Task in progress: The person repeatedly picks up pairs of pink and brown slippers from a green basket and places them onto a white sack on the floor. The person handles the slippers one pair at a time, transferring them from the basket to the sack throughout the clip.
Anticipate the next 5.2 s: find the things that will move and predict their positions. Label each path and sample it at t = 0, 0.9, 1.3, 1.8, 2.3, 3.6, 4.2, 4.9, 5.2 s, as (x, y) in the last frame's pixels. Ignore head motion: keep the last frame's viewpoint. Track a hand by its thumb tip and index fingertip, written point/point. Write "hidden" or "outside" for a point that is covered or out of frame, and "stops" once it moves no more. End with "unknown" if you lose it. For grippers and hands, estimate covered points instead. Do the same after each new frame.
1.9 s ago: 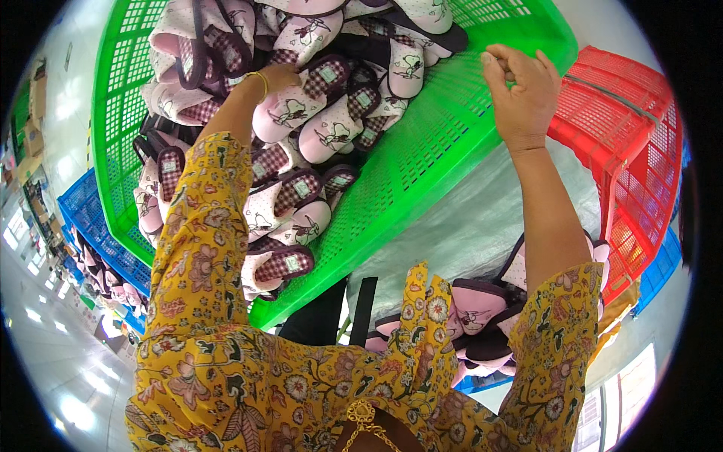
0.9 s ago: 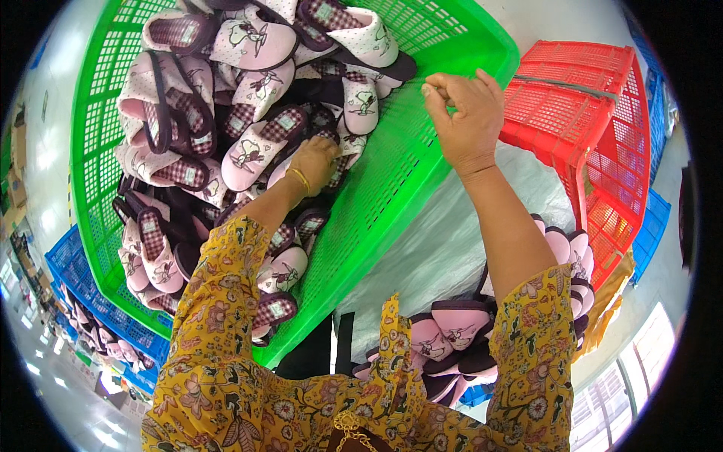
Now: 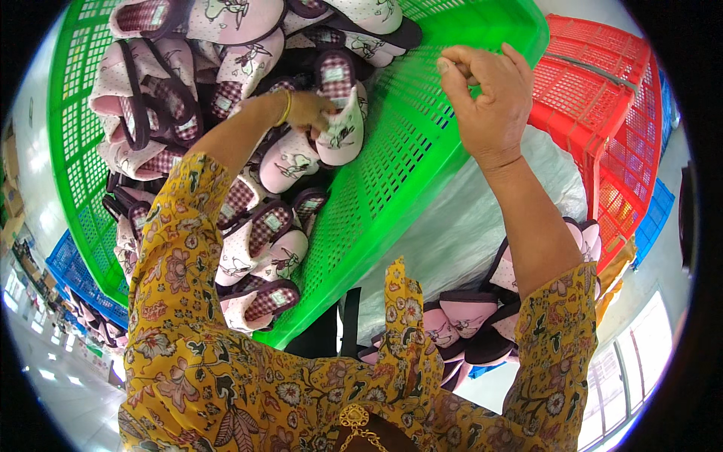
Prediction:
pink slipper with cartoon print: (339, 110) (304, 142) outside (458, 448) (500, 451) (484, 419) (481, 423) (498, 436) (490, 424)
pink slipper with cartoon print: (290, 158) (282, 183) (169, 236) (431, 384) (488, 395) outside (475, 437) (507, 398) (510, 379)
pink slipper with dark sole: hidden hidden hidden hidden hidden (476, 326) (466, 372) (458, 394) (458, 394)
left hand: (322, 131)/(331, 121) (291, 170)/(287, 136) (231, 304)/(200, 277) (403, 423)/(409, 407) (469, 417)/(481, 401) outside outside/(457, 439) (475, 423)/(493, 411) (485, 400)/(497, 387)
right hand: (446, 64)/(451, 61) (435, 54)/(439, 45) (333, 347)/(353, 244) (454, 419)/(468, 412) (504, 414)/(516, 407) (482, 325)/(498, 319) (464, 370)/(476, 365) (473, 384)/(478, 378) (474, 381)/(474, 365)

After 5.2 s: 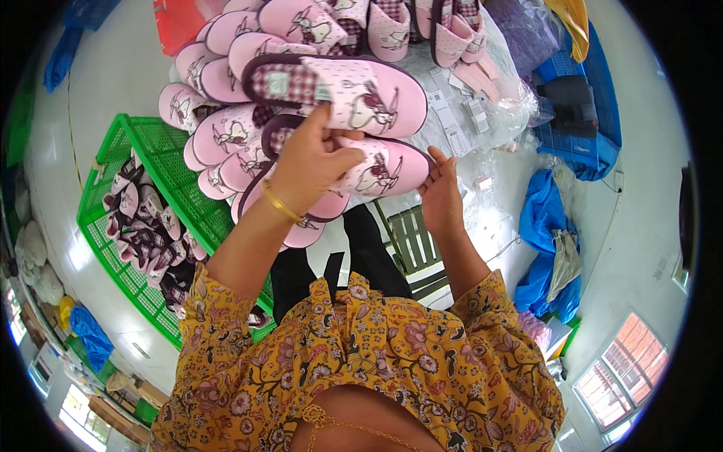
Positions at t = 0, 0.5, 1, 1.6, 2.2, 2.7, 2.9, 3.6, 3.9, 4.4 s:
pink slipper with cartoon print: (359, 162) (378, 155) (342, 151) hidden hidden hidden hidden hidden hidden hidden
pink slipper with cartoon print: (337, 96) (339, 141) (308, 175) hidden hidden hidden hidden hidden hidden hidden
pink slipper with cartoon print: hidden hidden hidden (193, 178) (193, 178) (210, 167) (211, 165) (171, 179) (167, 169) (163, 153)
left hand: (362, 154)/(353, 121) (382, 146)/(365, 129) (344, 190)/(343, 164) (185, 233)/(186, 231) (174, 210)/(172, 202) (212, 165)/(220, 165) (212, 168)/(215, 164) (172, 176)/(173, 179) (166, 172)/(167, 174) (148, 156)/(144, 156)
right hand: (449, 158)/(427, 148) (390, 131)/(394, 124) (438, 142)/(443, 141) (122, 176)/(119, 168) (141, 171)/(140, 163) stops

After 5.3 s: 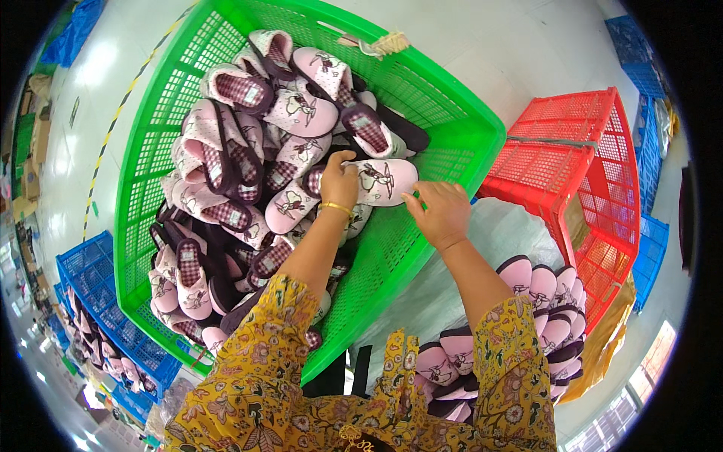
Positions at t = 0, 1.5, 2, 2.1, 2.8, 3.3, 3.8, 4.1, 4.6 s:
pink slipper with cartoon print: (371, 182) (248, 113) (239, 106) (257, 125) (280, 157) (292, 174) (280, 197) (265, 215) (253, 235)
pink slipper with plaid insole: (202, 145) (205, 137) (203, 140) (208, 144) (235, 158) (242, 164) stops
left hand: (353, 166)/(350, 157) (220, 134)/(229, 126) (216, 128)/(215, 128) (227, 142)/(224, 139) (249, 168)/(239, 161) (268, 183)/(251, 179) (247, 217)/(251, 207) (234, 236)/(236, 227) (226, 240)/(228, 235)

